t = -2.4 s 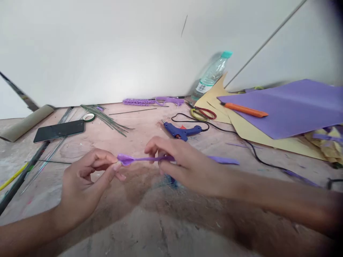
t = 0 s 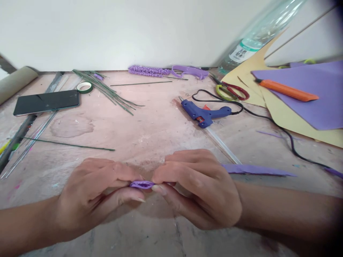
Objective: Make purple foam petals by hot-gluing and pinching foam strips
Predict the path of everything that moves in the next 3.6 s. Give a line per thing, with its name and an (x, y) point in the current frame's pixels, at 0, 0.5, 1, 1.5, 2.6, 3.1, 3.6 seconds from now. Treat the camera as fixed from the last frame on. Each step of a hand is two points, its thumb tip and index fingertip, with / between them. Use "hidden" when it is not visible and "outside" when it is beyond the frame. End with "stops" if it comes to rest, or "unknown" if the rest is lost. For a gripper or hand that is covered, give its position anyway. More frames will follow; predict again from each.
long purple foam strip: (147, 185) (147, 182) (146, 182) (145, 184) (144, 190) (167, 184) (163, 182)
left hand: (153, 192)/(150, 188) (143, 182)/(153, 185) (153, 199)/(145, 176) (155, 185)/(146, 188) (142, 189)/(144, 195) (138, 186)/(133, 197) (140, 185)/(145, 191)
right hand: (159, 182)/(156, 190) (154, 209)/(149, 188) (151, 180)/(149, 181) (156, 180)/(153, 188) (154, 190)/(152, 200) (154, 192)/(152, 188) (167, 165)/(165, 175)

